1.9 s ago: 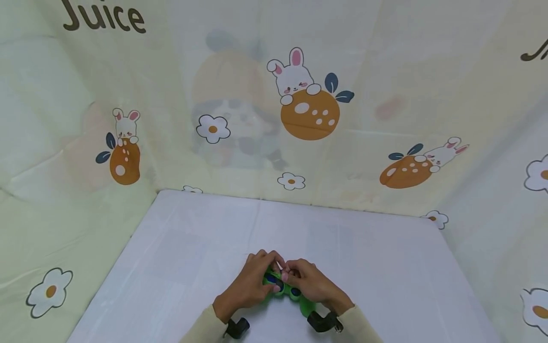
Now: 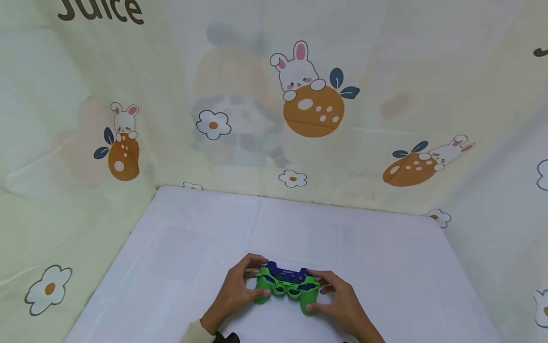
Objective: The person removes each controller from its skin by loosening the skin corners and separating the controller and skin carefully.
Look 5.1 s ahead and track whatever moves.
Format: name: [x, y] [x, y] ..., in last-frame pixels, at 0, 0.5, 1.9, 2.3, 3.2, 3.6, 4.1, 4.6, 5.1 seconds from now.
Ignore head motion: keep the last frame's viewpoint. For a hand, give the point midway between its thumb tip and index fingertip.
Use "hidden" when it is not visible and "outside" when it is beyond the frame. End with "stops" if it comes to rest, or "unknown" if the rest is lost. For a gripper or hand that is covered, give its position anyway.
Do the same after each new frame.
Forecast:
dark blue game controller: [287, 275] [287, 275] [286, 275] [287, 269] [288, 273] [288, 272] [290, 272] [291, 267] [294, 255]
left hand: [278, 272] [277, 271] [275, 283] [274, 277] [273, 280] [274, 279] [273, 280] [274, 277] [281, 270]
right hand: [314, 284] [318, 288] [317, 295] [319, 286] [323, 293] [323, 294] [326, 294] [325, 292] [320, 285]

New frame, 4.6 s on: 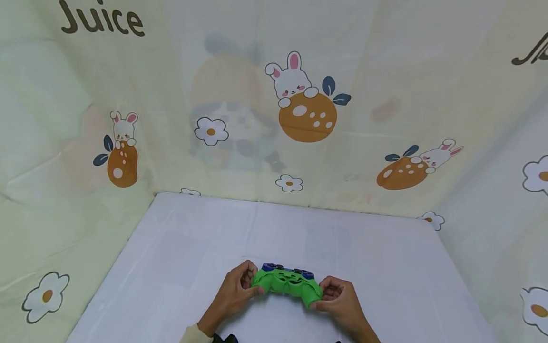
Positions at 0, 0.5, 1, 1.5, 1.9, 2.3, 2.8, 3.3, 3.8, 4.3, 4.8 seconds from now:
green silicone controller skin: [286, 283] [287, 282] [285, 287] [284, 286] [284, 287] [281, 287] [275, 288] [278, 292] stops
dark blue game controller: [288, 270] [291, 258] [291, 258] [291, 258] [291, 258] [291, 258] [292, 255] [293, 248] stops
left hand: [271, 280] [278, 273] [277, 278] [277, 272] [280, 267] [279, 270] [275, 273] [272, 277] [264, 277] [269, 282] [270, 283]
right hand: [322, 295] [317, 288] [314, 291] [313, 281] [295, 274] [286, 271] [276, 264] [277, 257] [270, 277] [273, 275] [278, 275]

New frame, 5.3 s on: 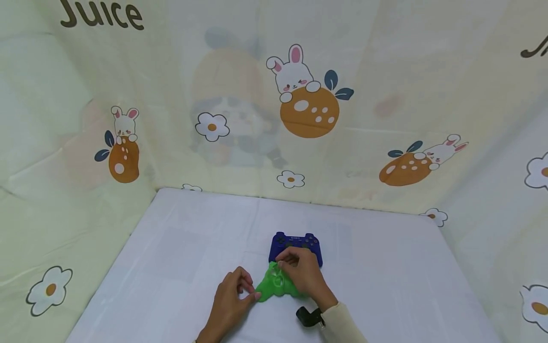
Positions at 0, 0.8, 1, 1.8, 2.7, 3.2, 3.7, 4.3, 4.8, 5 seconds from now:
left hand: [266, 284] [264, 286] [263, 285] [291, 293] [298, 291] [296, 299] [298, 303] [266, 267] [273, 273] [274, 278]
right hand: [286, 259] [291, 266] [295, 264] [313, 280] [307, 282] [311, 277] [318, 275] [318, 289] [314, 287] [312, 285]

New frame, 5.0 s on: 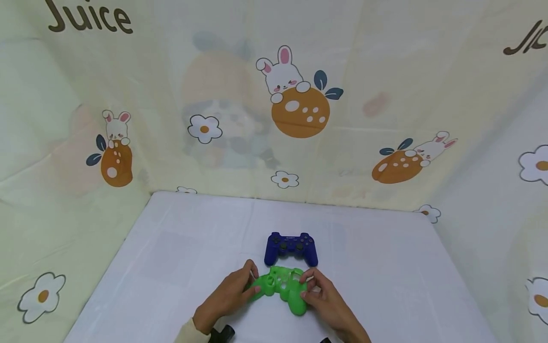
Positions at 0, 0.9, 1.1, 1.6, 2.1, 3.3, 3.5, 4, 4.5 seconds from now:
green silicone controller skin: [281, 284] [281, 287] [282, 285] [283, 281] [271, 262] [216, 232] [213, 236] stops
left hand: [269, 278] [266, 279] [266, 277] [267, 279] [255, 261] [207, 235] [205, 236] [207, 240] [207, 241]
right hand: [308, 284] [310, 289] [311, 287] [311, 281] [302, 264] [244, 235] [241, 238] [242, 245] [242, 245]

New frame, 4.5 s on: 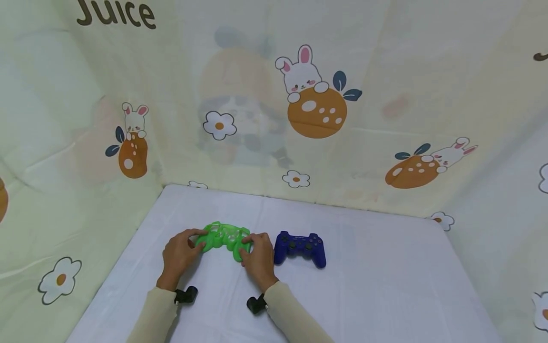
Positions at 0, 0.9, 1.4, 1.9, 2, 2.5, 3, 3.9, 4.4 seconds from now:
dark blue game controller: [300, 246] [300, 246] [300, 246] [300, 246] [300, 246] [299, 246] [299, 246] [321, 252] [323, 255]
left hand: [216, 236] [234, 229] [272, 222] [292, 229] [294, 231] [296, 238] [297, 240] [319, 245] [321, 247]
right hand: [251, 243] [262, 234] [296, 228] [317, 229] [318, 230] [319, 236] [317, 243] [341, 250] [344, 254]

